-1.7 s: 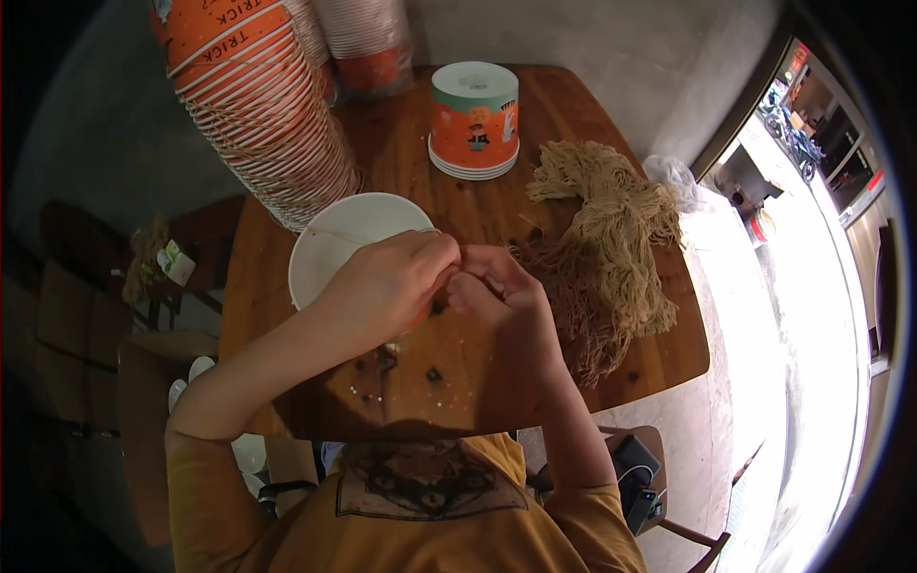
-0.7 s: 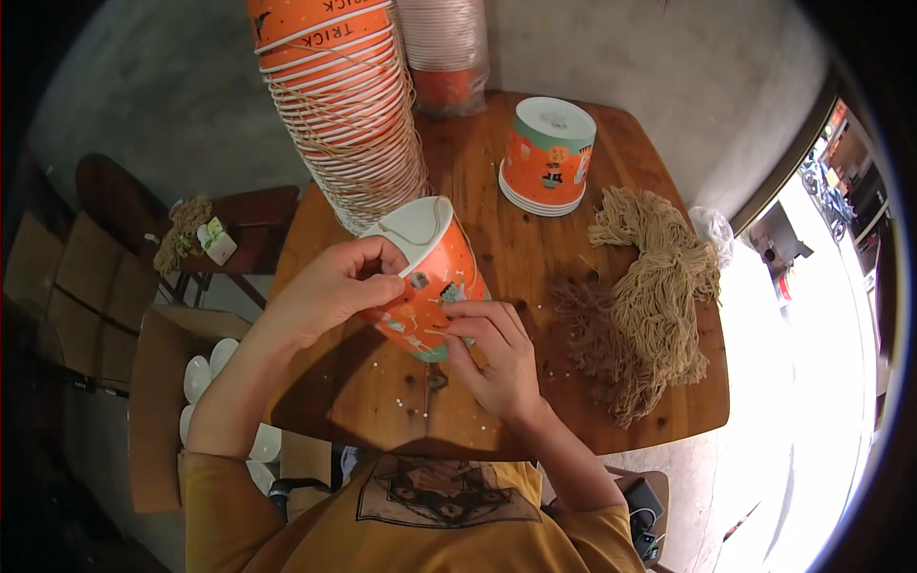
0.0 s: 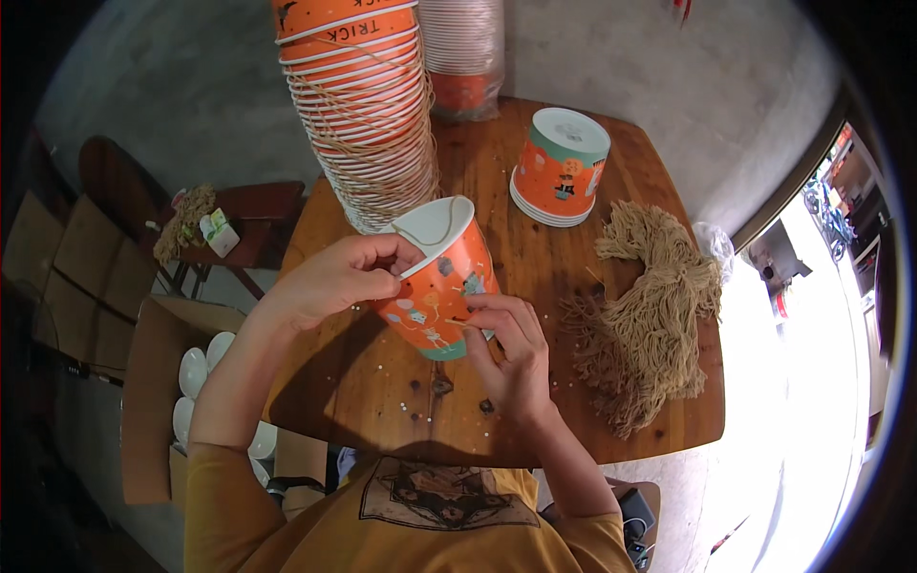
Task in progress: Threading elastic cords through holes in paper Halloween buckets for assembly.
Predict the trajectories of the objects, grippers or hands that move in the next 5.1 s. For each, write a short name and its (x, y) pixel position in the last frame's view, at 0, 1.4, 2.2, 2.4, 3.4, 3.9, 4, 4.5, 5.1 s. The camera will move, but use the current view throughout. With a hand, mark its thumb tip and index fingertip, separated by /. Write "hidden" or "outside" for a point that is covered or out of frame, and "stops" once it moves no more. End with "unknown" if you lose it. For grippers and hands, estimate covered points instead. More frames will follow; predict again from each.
orange Halloween paper bucket: (436, 279) (443, 281) (438, 283) (450, 281) (455, 286) (456, 302) (458, 302) stops
tan elastic cord: (446, 229) (459, 229) (462, 250) (515, 265) (442, 271) (452, 279) (454, 277) (457, 281) (470, 297)
left hand: (398, 290)/(421, 276) (432, 314)/(455, 294) (478, 323)/(471, 323) (487, 309)/(479, 307) (512, 321)/(516, 317) (514, 342)/(519, 321) (515, 347)/(525, 330) (519, 346)/(512, 318) (527, 351)/(528, 352)
right hand: (472, 332)/(475, 323) (483, 319)/(490, 320) (490, 342)/(503, 340) (527, 327)/(537, 319) (531, 328)/(532, 313) (523, 312)/(517, 294) (517, 315)/(512, 299) (529, 308)/(528, 291) (534, 302)/(531, 290)

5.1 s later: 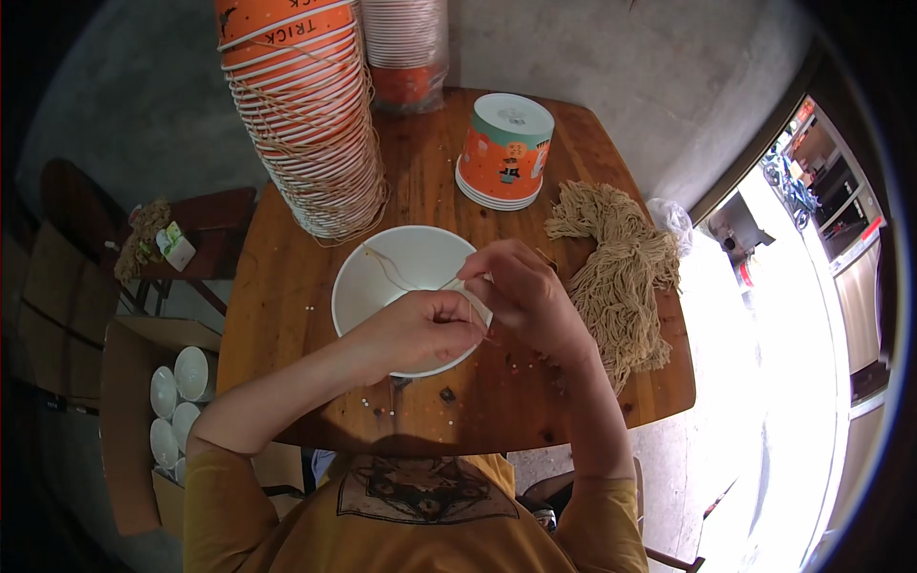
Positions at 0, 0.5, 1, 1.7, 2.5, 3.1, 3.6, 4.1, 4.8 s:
tan elastic cord: (415, 286) (390, 272) (470, 284) (397, 274) (415, 267) (408, 267) (409, 280) (416, 276) (425, 281)
left hand: (478, 335)/(479, 336) (488, 317)/(486, 326) (480, 324)/(478, 305) (464, 339)/(463, 316) (462, 342)/(459, 315) (457, 336)/(465, 295) (459, 345)/(466, 322) (460, 347)/(467, 339) (457, 349)/(466, 344)
right hand: (480, 286)/(475, 273) (497, 331)/(507, 327) (510, 327)/(508, 306) (494, 339)/(495, 328) (475, 339)/(481, 328) (470, 338)/(479, 325) (472, 335)/(481, 328) (472, 337)/(481, 329) (475, 344)/(483, 334)

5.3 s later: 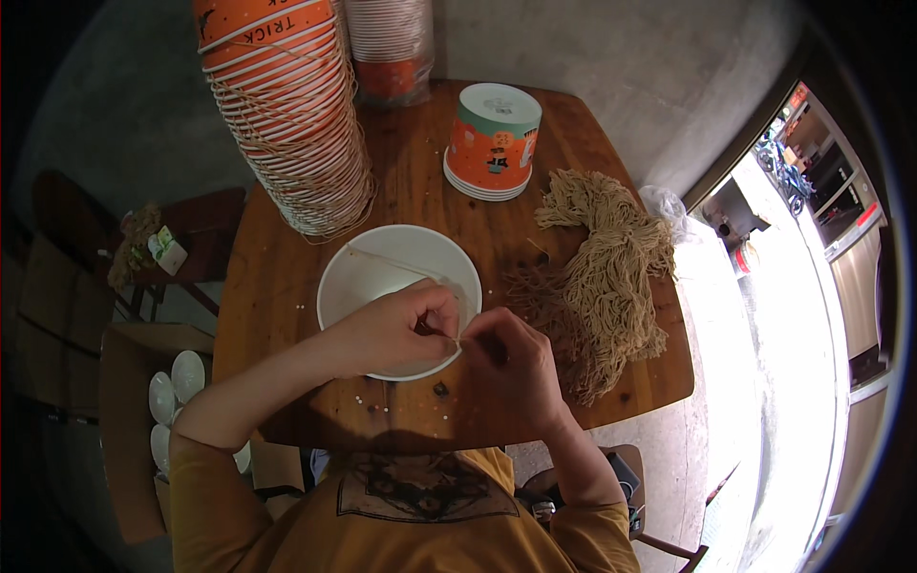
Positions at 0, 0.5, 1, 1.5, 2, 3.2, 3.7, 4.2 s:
left hand: (450, 354)/(447, 340) (445, 347)/(447, 337) (445, 336)/(440, 332) (446, 338)/(443, 329) (450, 341)/(447, 307) (456, 341)/(453, 306) (457, 348)/(465, 313) (446, 344)/(445, 336)

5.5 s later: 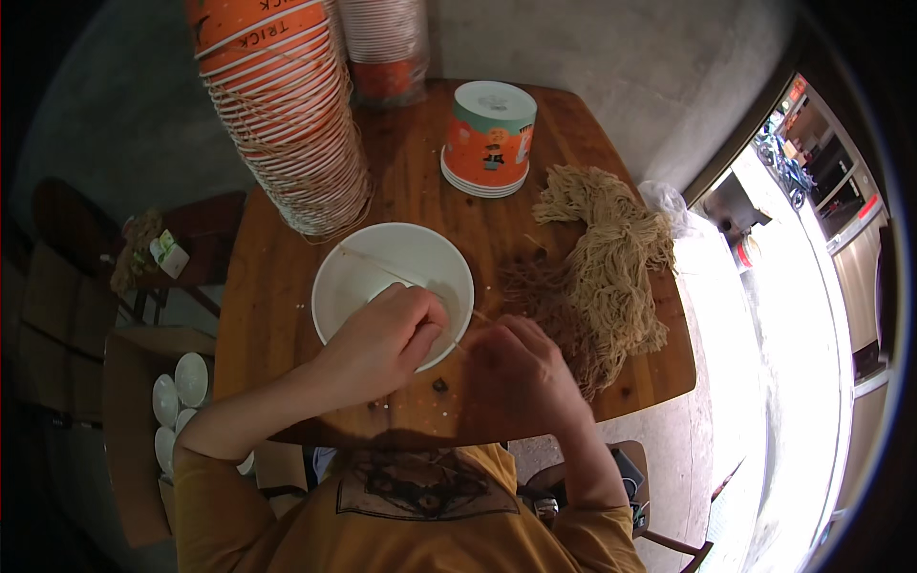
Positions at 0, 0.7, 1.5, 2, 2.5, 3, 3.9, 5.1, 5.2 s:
orange Halloween paper bucket: (393, 292) (417, 279) (417, 276) (372, 288) outside outside outside stops
orange Halloween paper bucket: (489, 136) (489, 136) (489, 136) (489, 136) (489, 136) (489, 136) (486, 131) (560, 66) (568, 63)
tan elastic cord: (401, 276) (442, 255) (446, 242) (415, 313) (233, 11) outside hidden hidden hidden
left hand: (437, 339)/(433, 329) (395, 344)/(392, 336) (393, 350)/(393, 336) (304, 310)/(326, 296) (127, 318)/(128, 296) (235, 306)/(237, 288) (388, 301)/(396, 293) (403, 146)/(410, 144) (402, 152)/(408, 151)
right hand: (481, 361)/(484, 351) (428, 313)/(428, 303) (430, 295)/(434, 290) (443, 326)/(437, 308) outside outside (478, 115)/(484, 98) (604, 71)/(612, 52) (611, 70)/(620, 51)

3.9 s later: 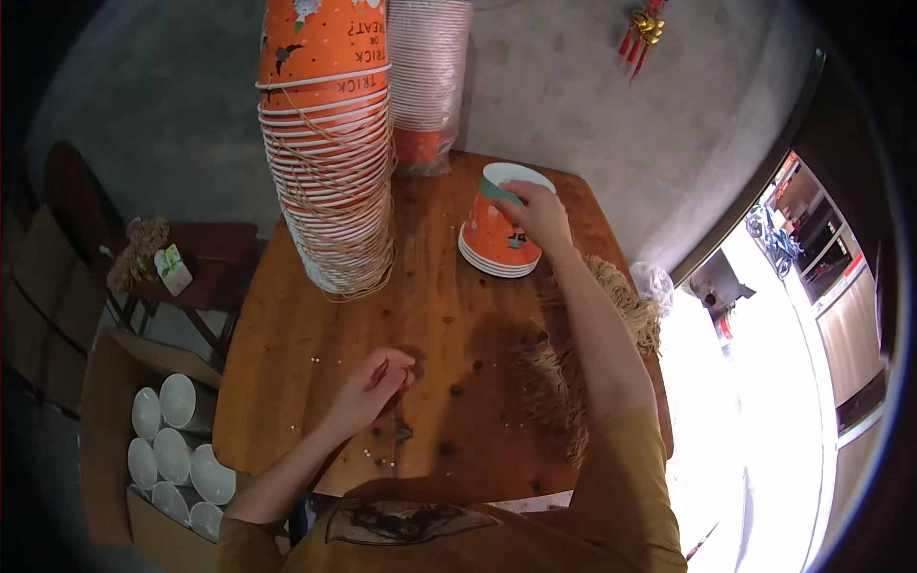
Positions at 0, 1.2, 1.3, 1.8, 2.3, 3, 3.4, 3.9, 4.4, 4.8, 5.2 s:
orange Halloween paper bucket: (506, 218) (584, 167) (591, 165) (632, 205) (488, 295) (427, 322) (427, 310) (425, 315) stops
orange Halloween paper bucket: hidden (533, 194) (525, 198) (552, 251) (552, 251) (552, 251) (552, 251) (547, 195) (529, 182) (537, 260) (533, 268)
tan elastic cord: hidden hidden hidden hidden hidden hidden (556, 354) (562, 289) (564, 243) (557, 270) (545, 308)
left hand: (404, 368)/(411, 361) (427, 220)/(432, 217) (424, 225)/(428, 223) (447, 246)/(449, 248) (453, 320)/(458, 298) (416, 375)/(429, 363) (428, 383)/(441, 360) (379, 361)/(398, 336) (331, 355)/(336, 326) (368, 356)/(394, 334) (366, 336)/(375, 328)
right hand: (501, 202)/(507, 185) (620, 175)/(629, 157) (627, 176)/(637, 157) (671, 230)/(676, 216) (567, 331)/(558, 320) (507, 361)/(511, 357) (490, 387)/(486, 372) (525, 158)/(525, 152) (567, 180)/(571, 176) (583, 265)/(585, 263) (513, 377)/(510, 381)

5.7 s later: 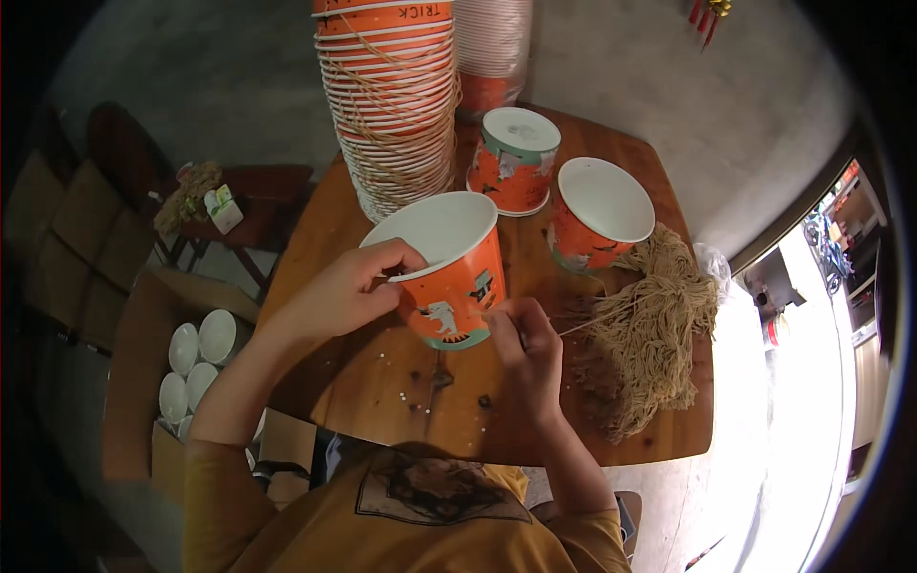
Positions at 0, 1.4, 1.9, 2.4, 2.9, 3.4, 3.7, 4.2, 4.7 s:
orange Halloween paper bucket: (441, 269) (459, 268) (457, 269) (459, 268) (461, 270) (461, 271) (452, 272) (421, 283) (421, 290)
tan elastic cord: (576, 328) (572, 316) (569, 317) (568, 319) (565, 322) (563, 325) (569, 334) (503, 332) (473, 299)
left hand: (397, 293)/(420, 280) (458, 300)/(486, 274) (462, 306)/(466, 294) (457, 308)/(456, 293) (459, 313)/(465, 278) (461, 305)/(471, 297) (479, 306)/(476, 311) (462, 296)/(457, 294) (464, 319)/(479, 290)
right hand: (491, 318)/(492, 317) (486, 301)/(494, 293) (475, 313)/(484, 308) (474, 309)/(483, 309) (476, 310)/(492, 305) (482, 317)/(495, 316) (487, 327)/(500, 321) (513, 325)/(527, 309) (471, 313)/(466, 314)

